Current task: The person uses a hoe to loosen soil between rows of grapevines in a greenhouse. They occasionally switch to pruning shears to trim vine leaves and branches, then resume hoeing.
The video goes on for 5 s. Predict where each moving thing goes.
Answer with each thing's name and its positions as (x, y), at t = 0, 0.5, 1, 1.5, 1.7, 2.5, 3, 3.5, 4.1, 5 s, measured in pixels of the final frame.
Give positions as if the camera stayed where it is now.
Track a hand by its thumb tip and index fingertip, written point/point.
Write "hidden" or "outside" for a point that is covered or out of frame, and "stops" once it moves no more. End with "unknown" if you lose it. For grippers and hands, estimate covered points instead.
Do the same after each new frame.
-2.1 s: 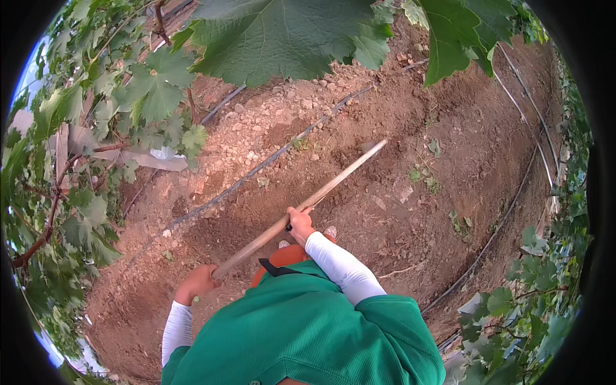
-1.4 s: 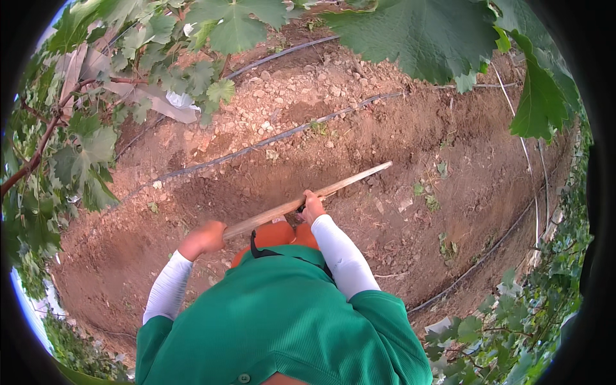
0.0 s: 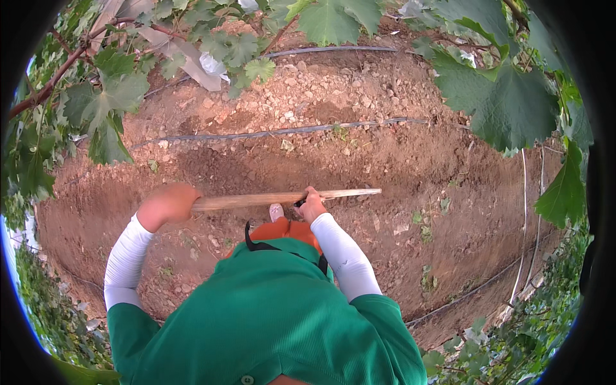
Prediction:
long wooden-handled hoe: (289, 197) (314, 207) (265, 202) (261, 195) (298, 214) (235, 188) (306, 227) (222, 217) (330, 238) (266, 227)
black-handled pruning shears: (301, 202) (325, 212) (276, 210) (275, 202) (310, 221) (247, 195) (321, 231) (233, 218) (339, 234) (267, 226)
left hand: (187, 212)/(191, 206) (206, 229)/(210, 221) (159, 215)/(163, 211) (144, 217)/(144, 207) (193, 231)/(195, 225) (103, 198)/(106, 192) (206, 250)/(208, 245) (111, 258)/(112, 252) (241, 276)/(240, 270) (158, 283)/(156, 275)
right hand: (305, 185)/(305, 193) (329, 197)/(330, 202) (279, 193)/(279, 198) (280, 183)/(277, 188) (316, 204)/(315, 208) (255, 176)/(251, 183) (323, 215)/(321, 219) (234, 200)/(238, 205) (343, 217)/(354, 222) (270, 208)/(272, 212)

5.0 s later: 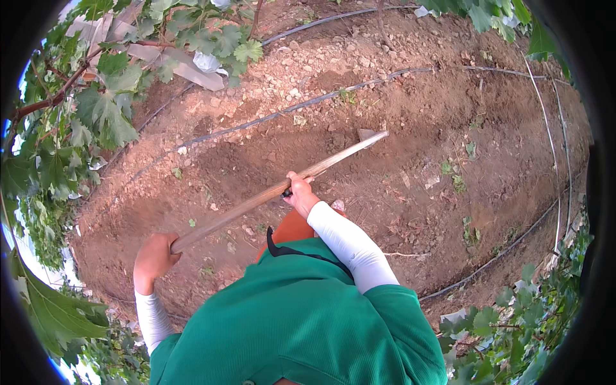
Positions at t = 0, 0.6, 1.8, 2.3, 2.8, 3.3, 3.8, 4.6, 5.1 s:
long wooden-handled hoe: (283, 187) (301, 213) (251, 218) (216, 194) (278, 206) (223, 203) (256, 204) (213, 201) (292, 215)
black-handled pruning shears: (289, 193) (308, 218) (261, 221) (224, 195) (285, 206) (232, 203) (269, 203) (229, 200) (320, 211)
left hand: (179, 255)/(176, 247) (206, 266)/(208, 259) (161, 253)/(162, 248) (122, 239)/(122, 230) (187, 242)/(187, 234) (131, 243)/(130, 239) (168, 245)/(168, 239) (135, 266)/(132, 260) (214, 260)/(206, 250)
right hand: (288, 173)/(291, 178) (308, 201)/(311, 205) (263, 202)/(280, 209) (226, 179)/(232, 182) (290, 191)/(304, 198) (235, 186)/(250, 192) (270, 188)/(287, 194) (223, 185)/(243, 184) (320, 192)/(322, 196)

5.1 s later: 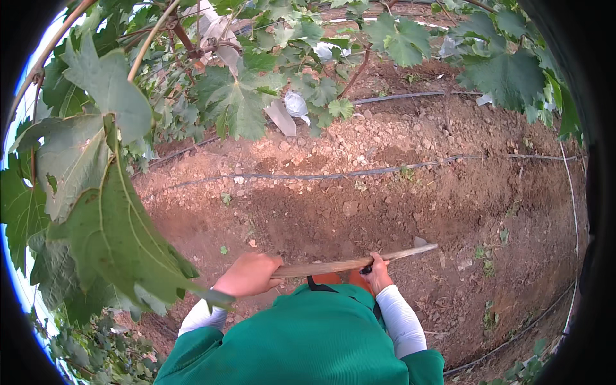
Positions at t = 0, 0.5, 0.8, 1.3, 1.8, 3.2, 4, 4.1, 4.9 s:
long wooden-handled hoe: (352, 264) (371, 253) (384, 267) (408, 279) (403, 298) (366, 306) (354, 314) (353, 314) (352, 283)
black-handled pruning shears: (368, 269) (421, 254) (422, 213) (365, 185) (407, 219) (394, 248) hidden hidden hidden
left hand: (279, 283)/(275, 271) (326, 255)/(314, 244) (346, 257)/(342, 251) (359, 261)/(360, 222) (356, 283)/(350, 262) (362, 280)/(336, 277) (317, 303)/(302, 304) (318, 306)/(302, 307) (294, 321)/(290, 316)
right hand: (372, 252)/(372, 256) (419, 246)/(412, 252) (426, 209)/(408, 213) (371, 184)/(340, 192) (403, 220)/(383, 210) (393, 240)/(374, 246) (399, 264)/(401, 263) (396, 264)/(398, 264) (387, 256)/(388, 259)

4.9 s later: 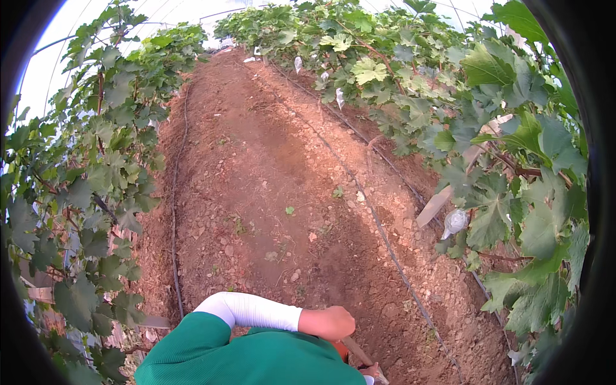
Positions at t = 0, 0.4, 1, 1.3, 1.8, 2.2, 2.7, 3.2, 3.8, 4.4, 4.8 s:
long wooden-handled hoe: (358, 352) (362, 355) (364, 359) (332, 323) (308, 268) (281, 214) (285, 172) (306, 107) (305, 96) (341, 103) (354, 106)
black-handled pruning shears: hidden hidden hidden hidden (344, 309) (320, 248) (305, 219) (332, 212) (355, 185) (377, 86) (389, 90)
left hand: (333, 337)/(335, 332) (335, 336)/(335, 333) (347, 347)/(345, 340) (320, 303)/(310, 290) (268, 201)/(266, 202) (220, 147)/(223, 150) (263, 109)/(264, 113) (280, 84)/(283, 87) (293, 86)/(294, 87) (352, 104)/(352, 100) (365, 109)/(364, 106)
right hand: (375, 362)/(371, 363) (375, 361)/(370, 362) (375, 360)/(372, 363) (364, 346)/(361, 348) (350, 297)/(347, 299) (326, 237)/(326, 240) (311, 206)/(308, 209) (332, 205)/(329, 206) (357, 179)/(353, 178) (371, 83)/(371, 84) (384, 88)/(384, 89)

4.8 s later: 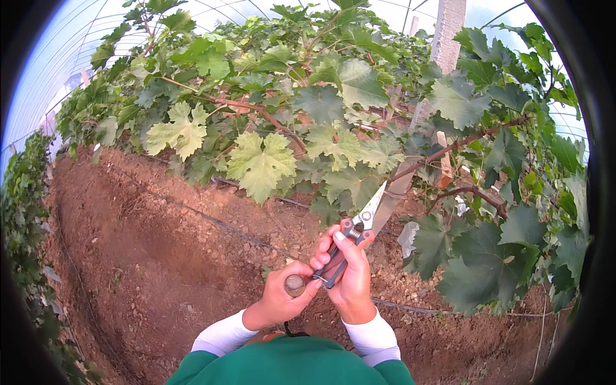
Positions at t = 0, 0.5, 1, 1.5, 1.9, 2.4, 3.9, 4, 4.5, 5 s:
long wooden-handled hoe: (294, 287) (270, 278) (247, 278) (244, 284) (249, 281) (264, 279) (264, 280) (275, 296) (297, 328) (377, 359)
black-handled pruning shears: (352, 234) (318, 227) (290, 223) (300, 244) (313, 302) (322, 248) (270, 312) (270, 312) hidden hidden
left hand: (317, 282)/(311, 277) (294, 274)/(287, 272) (271, 271)/(265, 270) (241, 263)/(234, 261) (237, 253)/(232, 252) (285, 275)/(279, 272) (261, 266)/(256, 265) (264, 284)/(260, 281) (263, 360)/(281, 357) (362, 355)/(370, 350)
right hand: (342, 234)/(338, 233) (308, 225)/(306, 223) (281, 225)/(279, 222) (291, 244)/(289, 248) (313, 289)/(313, 292) (313, 249)/(308, 247) (276, 307)/(272, 307) (276, 306)/(272, 305) (318, 325)/(314, 326) (395, 364)/(388, 373)

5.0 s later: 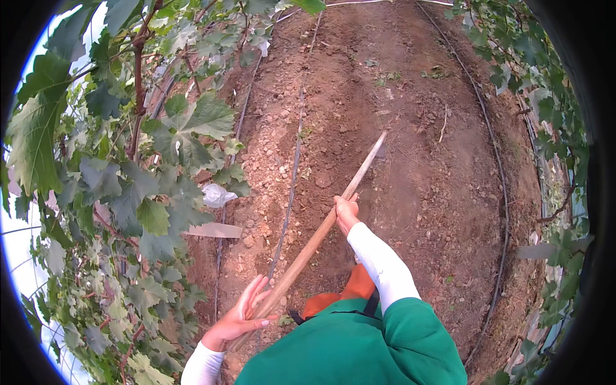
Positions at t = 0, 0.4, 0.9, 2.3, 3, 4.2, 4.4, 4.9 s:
long wooden-handled hoe: (314, 244) (326, 212) (294, 235) (325, 215) (305, 264) (303, 266) (323, 244) (292, 291)
black-handled pruning shears: hidden hidden hidden (352, 190) (329, 246) (331, 241) hidden hidden
left hand: (267, 312)/(273, 290) (300, 265)/(294, 268) (248, 310)/(247, 310) (298, 279)/(295, 277) (273, 340)/(273, 338) (269, 333)/(268, 332) (287, 311)/(285, 311) (250, 349)/(248, 349)
right hand: (337, 198)/(352, 197) (330, 198)/(349, 191) (283, 238)/(303, 233) (328, 199)/(342, 196) (309, 249)/(328, 240) (311, 248)/(330, 239) (332, 223)/(351, 215) (303, 270)/(323, 268)

